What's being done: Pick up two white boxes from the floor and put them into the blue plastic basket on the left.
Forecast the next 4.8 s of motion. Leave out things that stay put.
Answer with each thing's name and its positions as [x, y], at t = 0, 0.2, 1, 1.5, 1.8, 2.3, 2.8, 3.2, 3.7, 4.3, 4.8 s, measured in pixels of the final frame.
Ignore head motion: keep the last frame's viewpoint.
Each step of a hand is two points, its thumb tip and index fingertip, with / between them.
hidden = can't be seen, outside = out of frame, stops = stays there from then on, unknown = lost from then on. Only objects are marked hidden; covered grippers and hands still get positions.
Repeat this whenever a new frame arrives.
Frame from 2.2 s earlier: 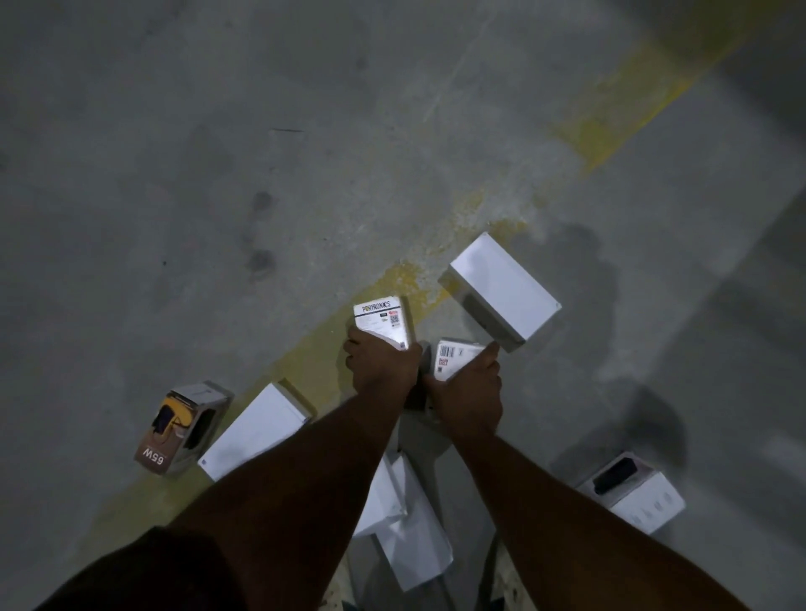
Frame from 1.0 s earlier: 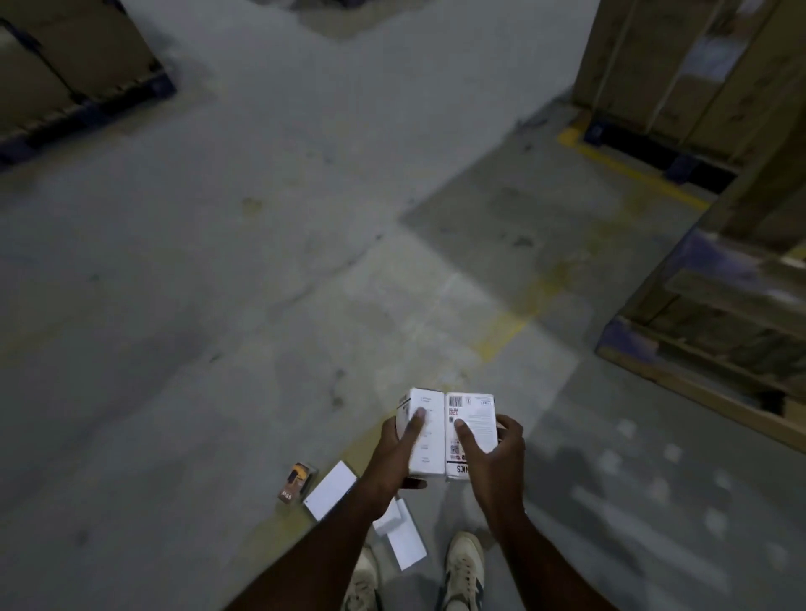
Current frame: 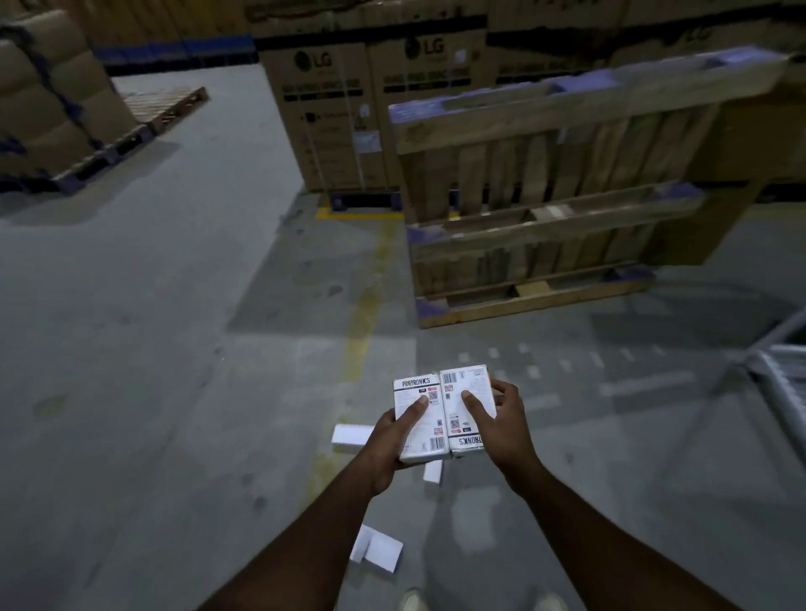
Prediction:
white box with barcode label: [421, 417] [489, 407] outside outside outside hidden outside outside outside outside hidden
white box with barcode label: [467, 408] [535, 409] outside outside outside hidden outside outside outside outside hidden
left hand: [430, 402]/[434, 408] [501, 393]/[503, 398] outside outside outside unknown
right hand: [463, 394]/[484, 383] [541, 392]/[558, 387] outside outside outside unknown

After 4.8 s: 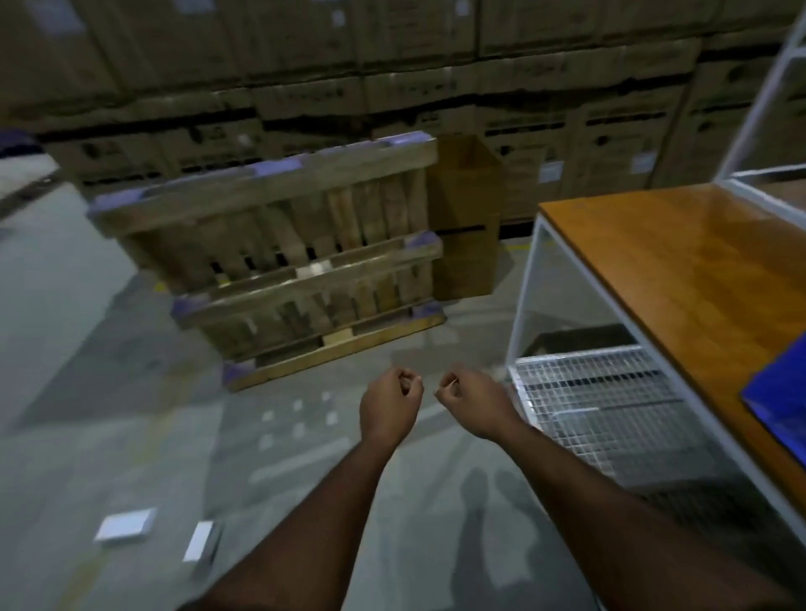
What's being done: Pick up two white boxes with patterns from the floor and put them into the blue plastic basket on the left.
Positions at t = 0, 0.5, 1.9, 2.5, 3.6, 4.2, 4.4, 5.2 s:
white and orange-brown printed box: hidden outside outside outside outside outside outside [39, 605]
left hand: [418, 378]/[416, 383] [175, 497]/[182, 498] outside outside outside outside outside [24, 606]/[37, 605]
right hand: [437, 388]/[441, 393] [199, 478]/[210, 478] outside outside outside outside outside [38, 602]/[70, 586]

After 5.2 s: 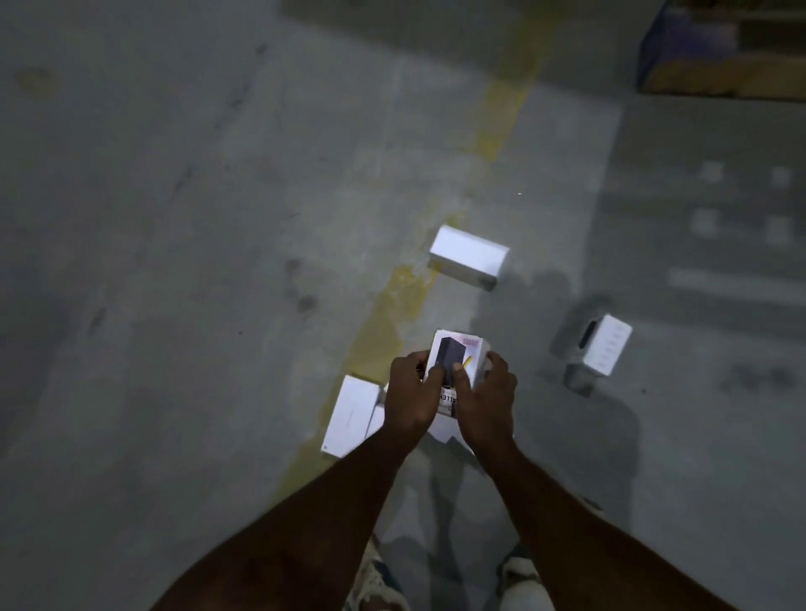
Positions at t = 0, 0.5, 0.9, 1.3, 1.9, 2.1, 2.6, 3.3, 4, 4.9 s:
white and orange-brown printed box: [453, 368] [578, 341] [556, 330] [555, 337] outside hidden hidden hidden hidden hidden
white box with charger picture: [604, 345] [604, 345] [598, 340] [598, 345] outside outside hidden hidden hidden hidden
left hand: [439, 362]/[446, 364] [601, 372]/[565, 344] [567, 337]/[538, 334] [567, 346]/[533, 338] outside unknown
right hand: [456, 366]/[487, 355] [585, 335]/[589, 347] [588, 344]/[628, 353] [610, 347]/[643, 357] outside unknown

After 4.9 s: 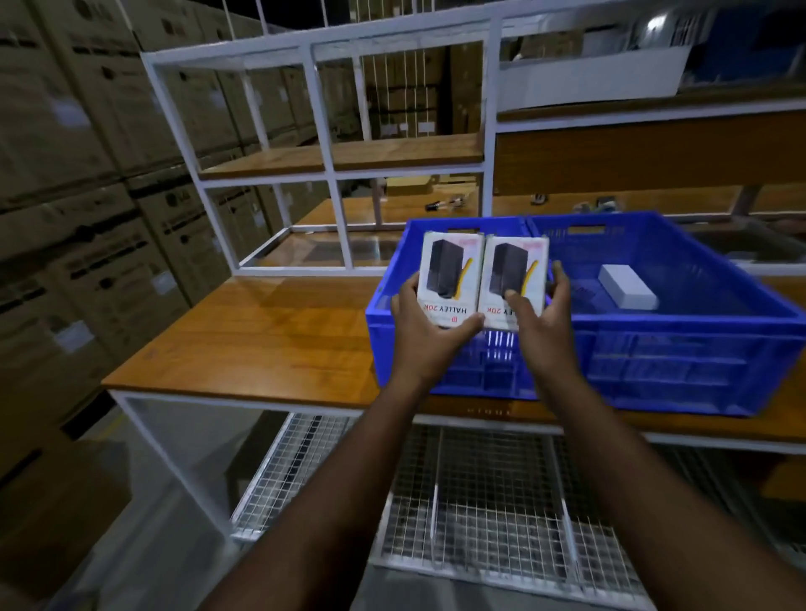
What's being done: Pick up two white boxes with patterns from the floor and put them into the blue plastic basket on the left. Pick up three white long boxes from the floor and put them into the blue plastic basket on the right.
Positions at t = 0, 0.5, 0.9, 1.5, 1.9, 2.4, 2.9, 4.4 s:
white and orange-brown printed box: [450, 278] [482, 255] [488, 268] [493, 286] [490, 293] [485, 302] hidden hidden
white box with charger picture: [514, 281] [520, 265] [505, 289] [514, 298] [520, 304] [520, 304] hidden hidden
left hand: [483, 318]/[431, 279] [506, 278]/[458, 270] [503, 291]/[472, 272] [490, 295]/[470, 296] [445, 301]/[436, 296] [295, 405]/[295, 428] outside unknown
right hand: [513, 287]/[554, 259] [510, 276]/[524, 250] [504, 285]/[522, 263] [504, 291]/[504, 308] [459, 304]/[461, 305] [321, 401]/[325, 405] outside unknown

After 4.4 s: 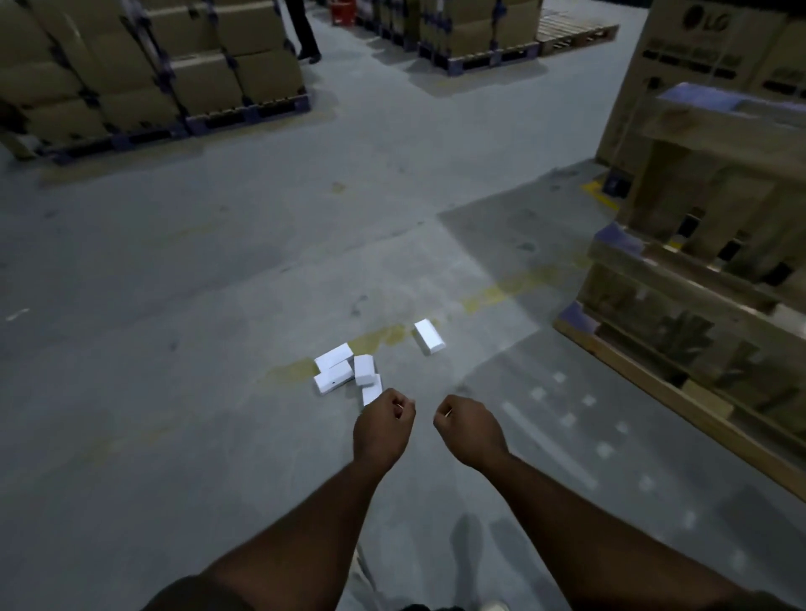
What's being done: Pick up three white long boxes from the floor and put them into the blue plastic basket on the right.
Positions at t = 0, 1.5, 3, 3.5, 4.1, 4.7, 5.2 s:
long plain white box: [364, 369] [364, 369] [347, 385] [342, 372] [315, 363] [321, 370] [326, 355]
long plain white box: [371, 392] [371, 392] [372, 382] [356, 364] [323, 359] [328, 367] [336, 353]
long plain white box: [334, 377] [334, 377] [334, 377] [334, 377] [334, 377] [348, 370] [364, 356]
left hand: [405, 397]/[403, 409] [341, 319]/[342, 327] [354, 370]/[346, 375] [348, 353]/[344, 365] [329, 358]/[321, 359] [332, 364]/[332, 366] [338, 349]/[334, 352]
right hand: [437, 408]/[436, 415] [363, 316]/[367, 319] [358, 388]/[386, 382] [349, 362]/[365, 361] [332, 358]/[334, 357] [340, 365]/[350, 376] [361, 344]/[374, 352]

